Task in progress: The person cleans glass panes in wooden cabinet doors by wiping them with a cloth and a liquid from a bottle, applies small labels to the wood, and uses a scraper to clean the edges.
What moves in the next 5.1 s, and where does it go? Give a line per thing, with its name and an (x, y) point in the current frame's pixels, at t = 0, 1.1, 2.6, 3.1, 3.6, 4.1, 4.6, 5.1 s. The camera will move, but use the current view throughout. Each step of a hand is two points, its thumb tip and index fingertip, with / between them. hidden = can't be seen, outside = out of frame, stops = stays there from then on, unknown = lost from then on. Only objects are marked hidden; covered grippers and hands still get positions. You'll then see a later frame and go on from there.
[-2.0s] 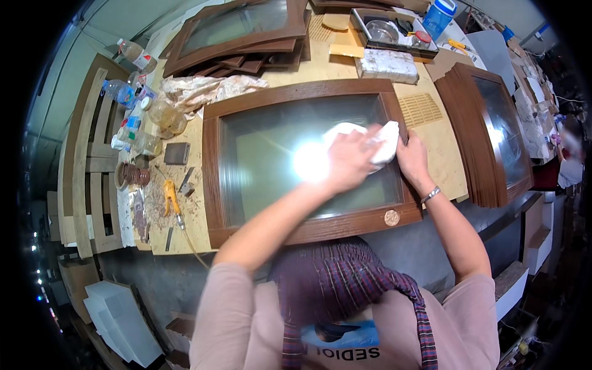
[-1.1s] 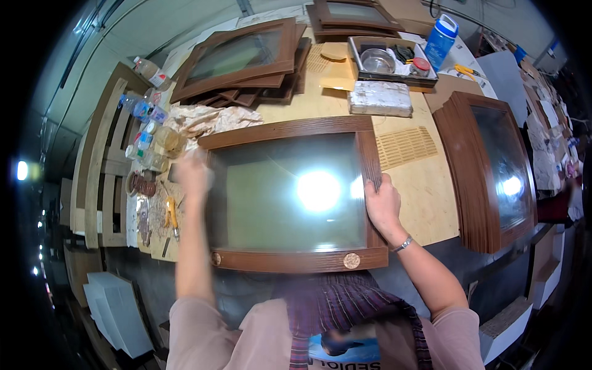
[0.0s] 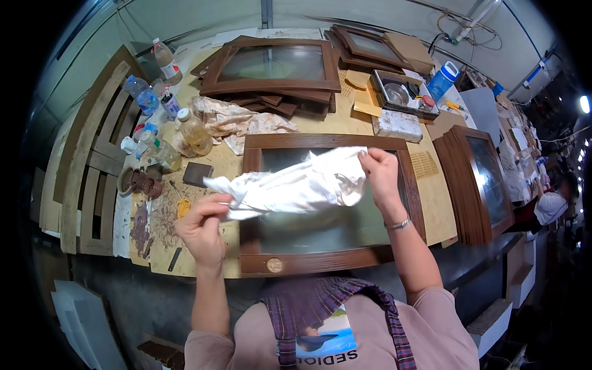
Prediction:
white wiping cloth: (296, 187) (223, 204) (212, 199) (218, 196) (247, 152) (237, 184) (328, 146) (360, 148)
white-capped bottle of yellowish liquid: (193, 132) (198, 132) (215, 135) (210, 140) stops
left hand: (217, 212)/(224, 202) (214, 206)/(218, 192) (202, 196)/(200, 177) (217, 203)/(219, 177) (235, 177)/(260, 158) (225, 184)/(242, 166) (359, 161)/(373, 142) (392, 168)/(400, 150)
right hand: (360, 153)/(359, 162) (189, 130)/(196, 121) (201, 152)/(202, 146) (243, 126)/(250, 116) (300, 132)/(315, 147) (299, 131)/(309, 142) (409, 192)/(407, 206) (402, 191)/(399, 206)

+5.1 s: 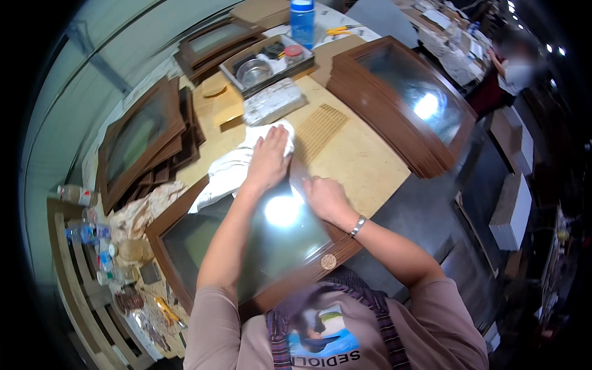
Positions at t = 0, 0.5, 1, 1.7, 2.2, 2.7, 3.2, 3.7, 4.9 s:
white wiping cloth: (237, 166) (265, 192) (274, 230) (255, 275) (216, 314) (231, 317) (212, 301) (186, 230) (154, 243)
left hand: (284, 159)/(282, 134) (313, 218)/(318, 191) (307, 260)/(330, 239) (281, 302)/(300, 288) (238, 331)/(236, 315) (253, 324)/(253, 306) (225, 307)/(224, 294) (207, 236)/(202, 212) (171, 239)/(161, 228)
right hand: (305, 180)/(316, 193) (314, 165)/(316, 184) (287, 165)/(299, 166) (283, 168)/(308, 165) (288, 162)/(313, 153) (288, 158)/(313, 150) (282, 166)/(302, 166) (277, 168)/(295, 169) (298, 153)/(314, 154)

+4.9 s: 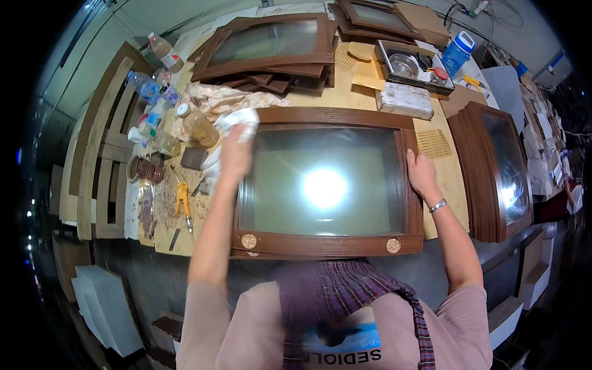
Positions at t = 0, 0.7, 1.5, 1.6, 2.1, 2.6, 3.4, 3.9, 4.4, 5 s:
white wiping cloth: (228, 134) (221, 217) (198, 227) (217, 236) (342, 182) (330, 181) (287, 215) (213, 205) (154, 193) (211, 182)
wooden cabinet door with glass pane: (326, 180) (328, 175) (325, 180) (325, 178) (319, 182) (317, 179) (322, 182) (328, 181) (318, 105) (324, 171)
left hand: (247, 141)/(244, 127) (225, 238)/(225, 222) (219, 254)/(221, 236) (238, 253)/(233, 232) (392, 168)/(392, 142) (361, 151)/(367, 132) (303, 239)/(322, 236) (217, 154)/(219, 150) (157, 137)/(158, 124) (227, 122)/(227, 125)
right hand: (407, 150)/(415, 160) (411, 148)/(419, 160) (410, 149)/(417, 160) (410, 149)/(418, 160) (406, 147)/(410, 159) (407, 151)/(406, 159) (404, 152)/(411, 162) (403, 150)/(420, 162) (452, 106)/(458, 102) (409, 140)/(410, 145)

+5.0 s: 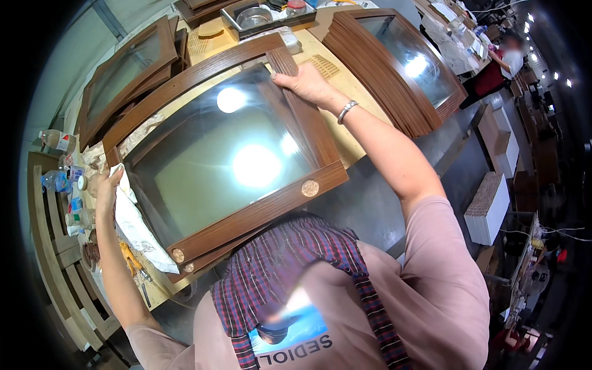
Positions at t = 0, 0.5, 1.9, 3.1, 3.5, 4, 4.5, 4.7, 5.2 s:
white wiping cloth: (137, 227) (143, 230) (248, 218) (380, 201) (377, 194) (346, 169) (310, 170) (282, 176) (274, 174)
small gray scraper: hidden hidden (134, 235) (304, 183) (311, 179) (225, 176) (130, 269) (140, 268) (135, 255)
left hand: (119, 166)/(123, 168) (130, 170)/(131, 173) (138, 238)/(129, 234) (286, 194)/(303, 171) (290, 188)/(304, 166) (215, 186)/(215, 165) (133, 270)/(127, 265) (146, 267)/(137, 264) (138, 252)/(133, 250)
right hand: (274, 79)/(281, 84) (315, 150)/(327, 135) (264, 190)/(252, 175) (398, 191)/(395, 183) (392, 183)/(389, 175) (357, 171)/(351, 161) (298, 191)/(301, 190) (273, 201)/(275, 199) (264, 200)/(265, 198)

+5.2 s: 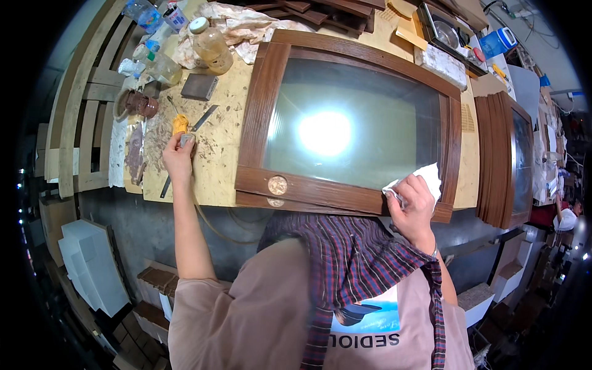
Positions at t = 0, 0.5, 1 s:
white wiping cloth: (418, 182) (417, 185) (290, 135)
small gray scraper: (187, 140) (157, 145) hidden
left hand: (191, 139)/(186, 133) (163, 145)/(150, 137) (294, 111)/(300, 92)
right hand: (392, 194)/(396, 194) (394, 193)/(397, 191) (441, 137)/(454, 129)

